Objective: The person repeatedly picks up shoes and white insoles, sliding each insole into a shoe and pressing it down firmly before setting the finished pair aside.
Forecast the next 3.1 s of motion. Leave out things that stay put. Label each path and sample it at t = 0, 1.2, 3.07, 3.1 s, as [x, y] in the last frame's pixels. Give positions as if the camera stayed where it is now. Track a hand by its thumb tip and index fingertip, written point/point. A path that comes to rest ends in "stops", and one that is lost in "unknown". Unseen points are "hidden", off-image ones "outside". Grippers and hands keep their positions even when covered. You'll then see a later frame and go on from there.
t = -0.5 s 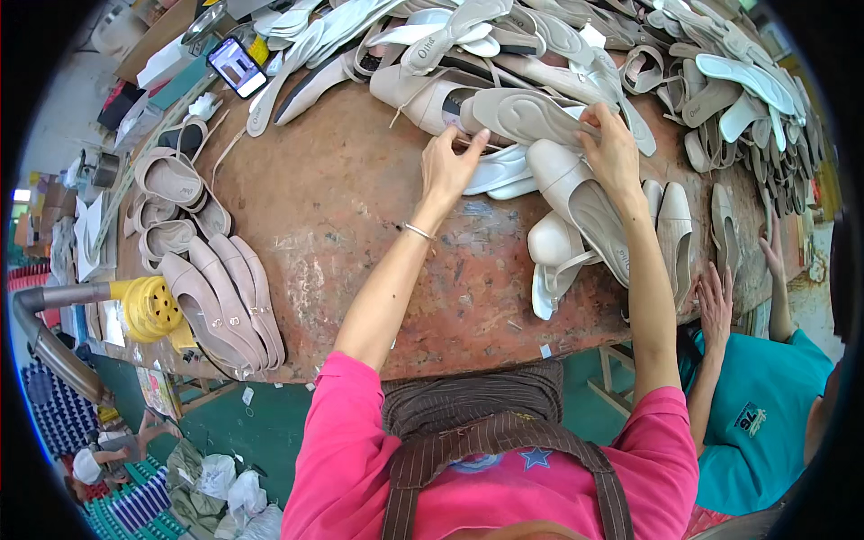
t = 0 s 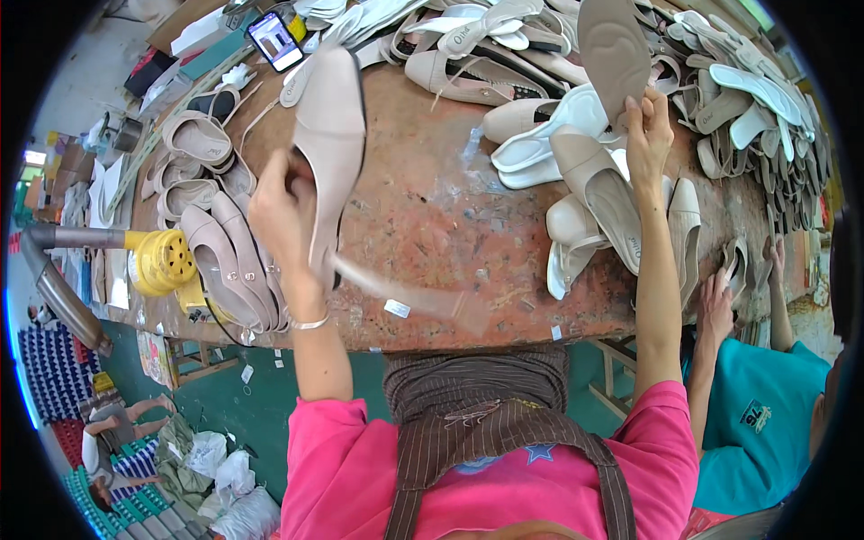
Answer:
beige flat shoe: [328, 155] [398, 266] stops
beige insole with white padded underside: [614, 57] [454, 321] [442, 329] [445, 328]
left hand: [296, 185]/[302, 175] [449, 297]/[439, 285] [389, 334]/[388, 326] [392, 332]/[392, 326]
right hand: [630, 98]/[635, 89] [454, 322]/[466, 294] [431, 350]/[406, 311] [434, 348]/[407, 310]

